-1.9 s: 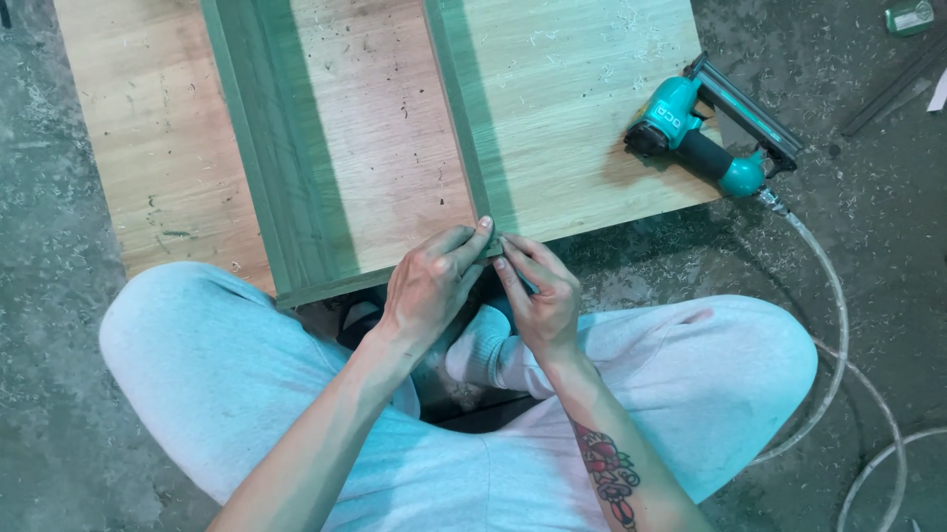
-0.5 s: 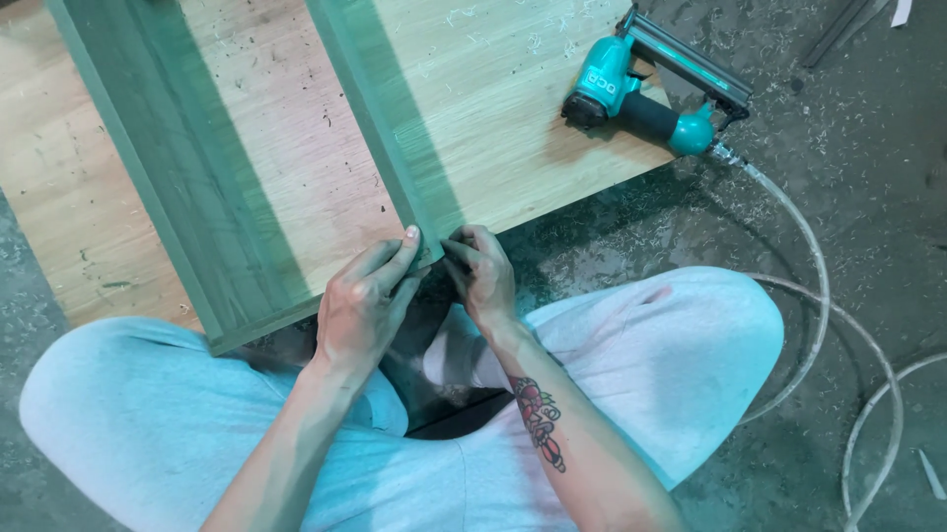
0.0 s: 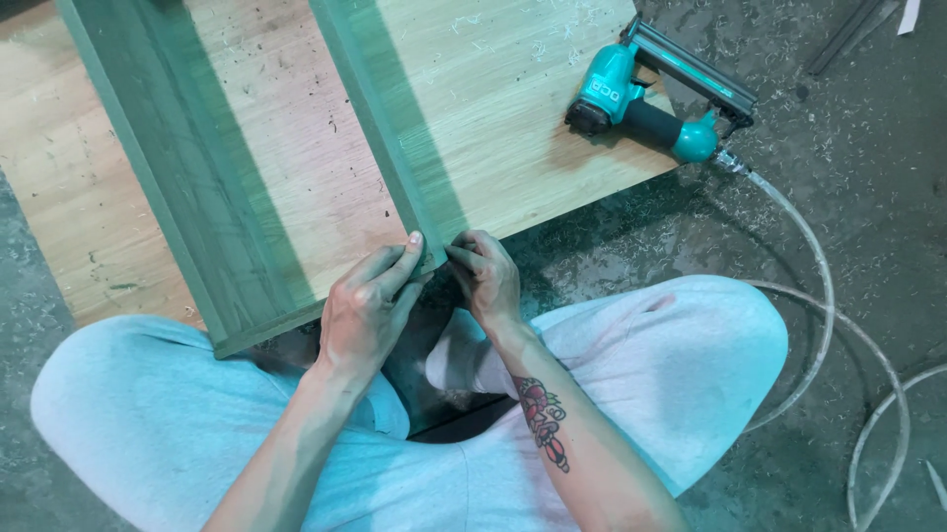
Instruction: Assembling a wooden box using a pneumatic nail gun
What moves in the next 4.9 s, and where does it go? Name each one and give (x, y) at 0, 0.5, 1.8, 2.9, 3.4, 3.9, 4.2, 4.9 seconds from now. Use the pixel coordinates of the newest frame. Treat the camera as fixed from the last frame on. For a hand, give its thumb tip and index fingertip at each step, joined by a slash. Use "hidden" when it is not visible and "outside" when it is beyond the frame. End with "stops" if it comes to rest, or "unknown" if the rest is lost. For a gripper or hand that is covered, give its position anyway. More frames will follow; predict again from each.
teal pneumatic nail gun: (661, 103) (661, 103) (657, 116) (532, 319) (521, 325) (516, 326) (521, 324) (527, 334)
open wooden box frame: (254, 143) (255, 144) (253, 184) (270, 189) (271, 195) (274, 198) (274, 198) (262, 190)
left hand: (420, 284)/(427, 237) (420, 283)/(426, 236) (419, 285)/(417, 240) (421, 284)/(415, 222) stops
right hand: (442, 263)/(441, 253) (443, 259)/(444, 251) (653, 157)/(650, 85) (552, 358)/(504, 305) (535, 342)/(497, 306) (529, 337)/(494, 307) (532, 336)/(500, 308) (549, 348)/(496, 313)

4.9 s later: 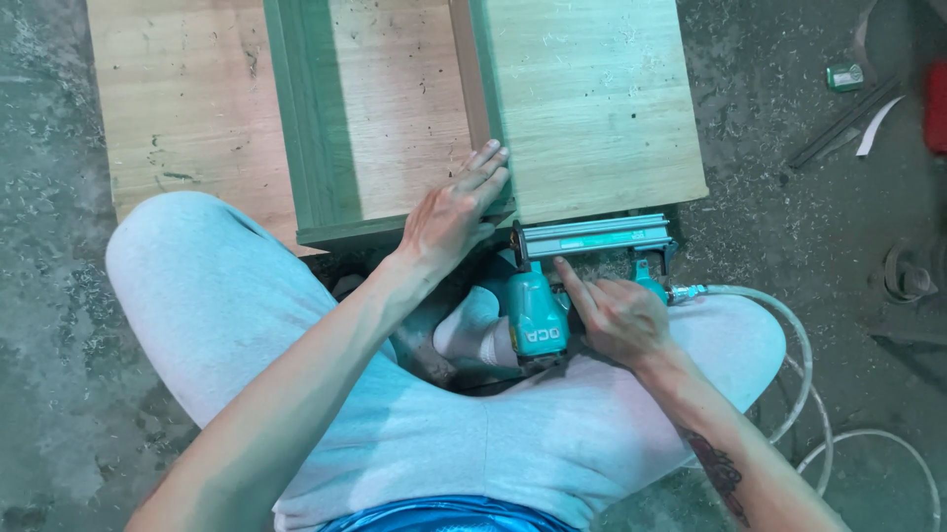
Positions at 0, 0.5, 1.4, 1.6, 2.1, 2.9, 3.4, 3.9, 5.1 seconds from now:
teal pneumatic nail gun: (580, 281) (670, 189) (660, 151) stops
open wooden box frame: (385, 100) (382, 93) (421, 51) (415, 55) (415, 58) (392, 67) (393, 68) (396, 70) (379, 58)
left hand: (487, 230)/(505, 167) (500, 208)/(506, 183) (514, 197)/(517, 184) (513, 197)/(515, 184) (514, 198)/(511, 187) (490, 217)/(493, 179) (486, 226)/(486, 208) (481, 229)/(482, 213) (510, 257)/(514, 245)
right hand: (588, 302)/(558, 258) (654, 220)/(659, 168) (529, 207)/(537, 171) (515, 211)/(522, 183) (519, 208)/(525, 189) (487, 225)/(495, 208) (493, 222)/(492, 216) stops

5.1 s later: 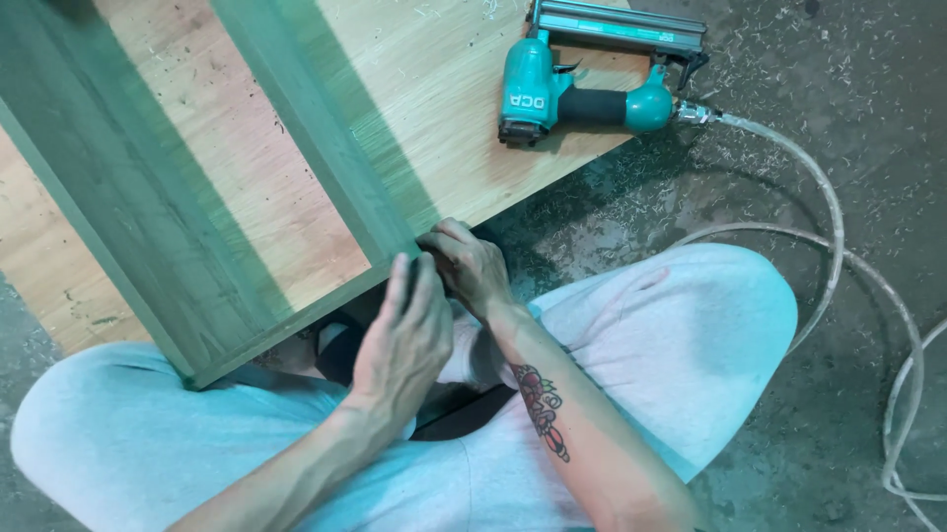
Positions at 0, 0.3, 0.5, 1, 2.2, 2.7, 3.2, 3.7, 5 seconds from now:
teal pneumatic nail gun: (596, 80) (596, 80) (596, 80) (596, 80) (596, 80) (596, 80) (600, 80) (596, 84) (501, 280)
open wooden box frame: (192, 155) (198, 152) (199, 147) (192, 150) (181, 117) (178, 110) (168, 106) (176, 103) (206, 116)
left hand: (434, 310)/(437, 292) (421, 295)/(423, 267) (429, 336)/(433, 313) (395, 250)/(394, 243) (404, 254)/(401, 196) (411, 256)/(412, 226) (407, 252)/(402, 235) (413, 262)/(407, 231) (416, 263)/(401, 220)
right hand: (423, 251)/(418, 242) (425, 253)/(422, 246) (428, 250)/(425, 243) (432, 250)/(430, 244) (461, 232)/(464, 202) (580, 127)/(612, 78) (585, 120)/(579, 57) (572, 125)/(575, 74) (500, 305)/(488, 289)

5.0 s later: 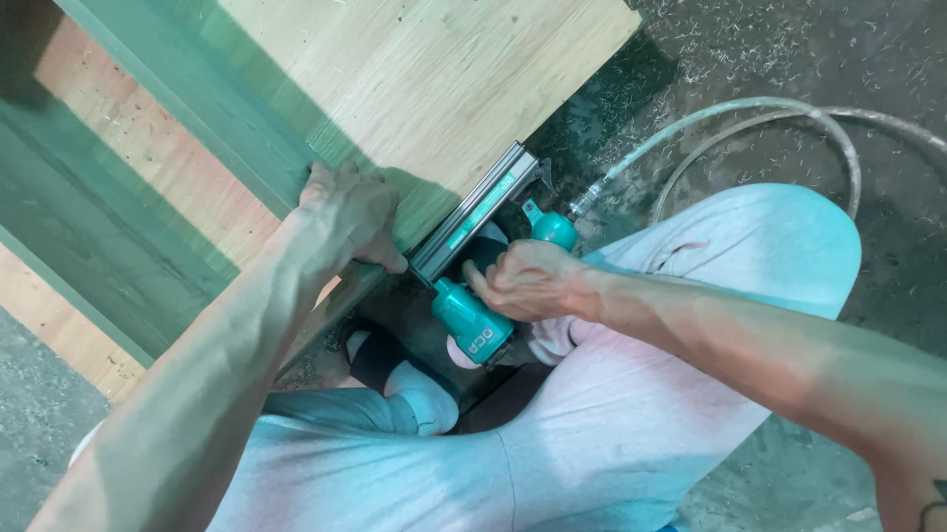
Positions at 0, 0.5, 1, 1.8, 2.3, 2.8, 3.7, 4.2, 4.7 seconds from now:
open wooden box frame: (155, 185) (156, 180) (163, 178) (164, 169) (167, 163) (161, 168) (158, 169) (164, 174) (165, 174)
right hand: (498, 283)/(481, 269) (500, 276)/(500, 275) (498, 276)/(503, 278) (497, 276)/(504, 279) (497, 277)/(503, 279) (494, 274)/(498, 273) stops

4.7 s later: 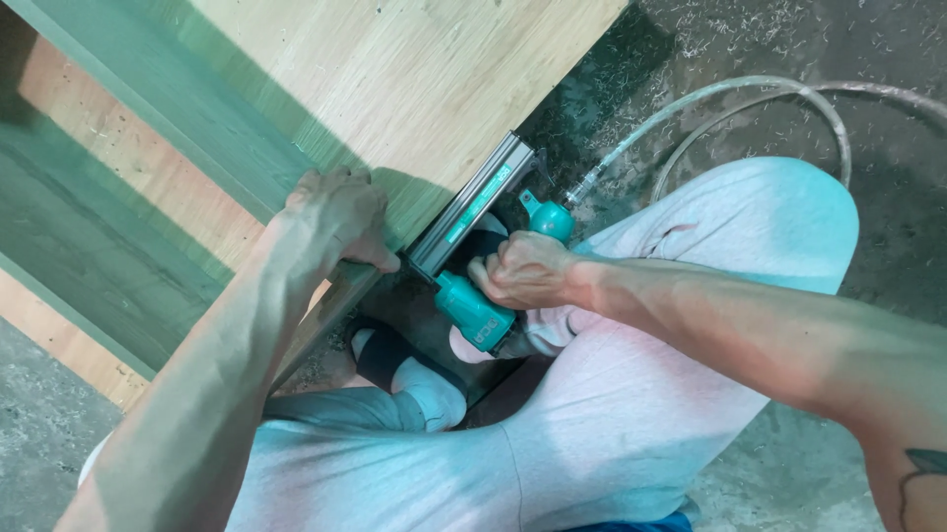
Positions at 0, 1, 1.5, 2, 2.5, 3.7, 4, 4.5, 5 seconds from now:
teal pneumatic nail gun: (485, 247) (493, 229) (473, 241) (469, 246) (465, 246) (459, 262) stops
open wooden box frame: (148, 189) (160, 172) (124, 238) (157, 221) (155, 227) (171, 224) (175, 225) (183, 226) (184, 233)
left hand: (396, 260)/(369, 226) (373, 218)/(376, 214) (312, 292)/(229, 245) (322, 305)/(292, 264) (319, 303)/(289, 272) (319, 302)/(296, 290) (325, 300)/(299, 293) stops
right hand: (493, 271)/(492, 266) (496, 249)/(519, 256) (497, 243)/(499, 247) (490, 240)/(488, 237) (487, 242)/(489, 237) (489, 257)/(485, 250) (480, 253)/(479, 249) stops

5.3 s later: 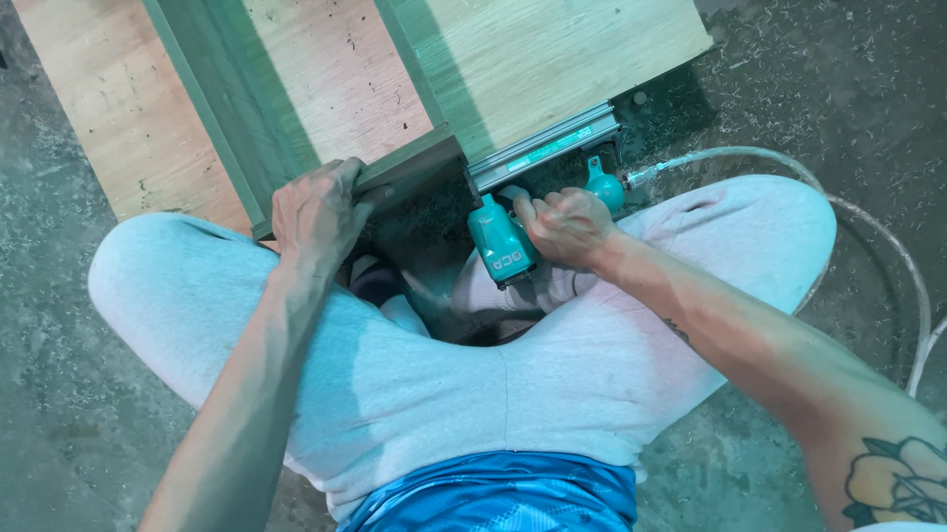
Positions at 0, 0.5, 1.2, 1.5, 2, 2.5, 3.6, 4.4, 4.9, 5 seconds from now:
teal pneumatic nail gun: (540, 192) (536, 191) (535, 189) (537, 191) (561, 186) (610, 67) (639, 33) stops
open wooden box frame: (303, 81) (305, 86) (304, 93) (304, 96) (299, 96) (277, 96) (238, 103) (309, 73) (284, 35) (275, 40)
left hand: (372, 205)/(353, 189) (367, 205)/(353, 187) (366, 209)/(353, 187) (368, 205)/(354, 186) (366, 205)/(334, 149) (310, 247)/(229, 209) (329, 270)/(306, 255) (359, 272)/(346, 249) (350, 283)/(352, 250) (336, 280)/(353, 250)
right hand: (531, 216)/(531, 216) (526, 212)/(504, 186) (528, 210)/(499, 178) (529, 209)/(510, 185) (567, 236)/(530, 175) (582, 101)/(583, 48) (295, 243)/(310, 223) (475, 115)/(490, 109) (482, 141)/(503, 107) (523, 96)/(534, 17)

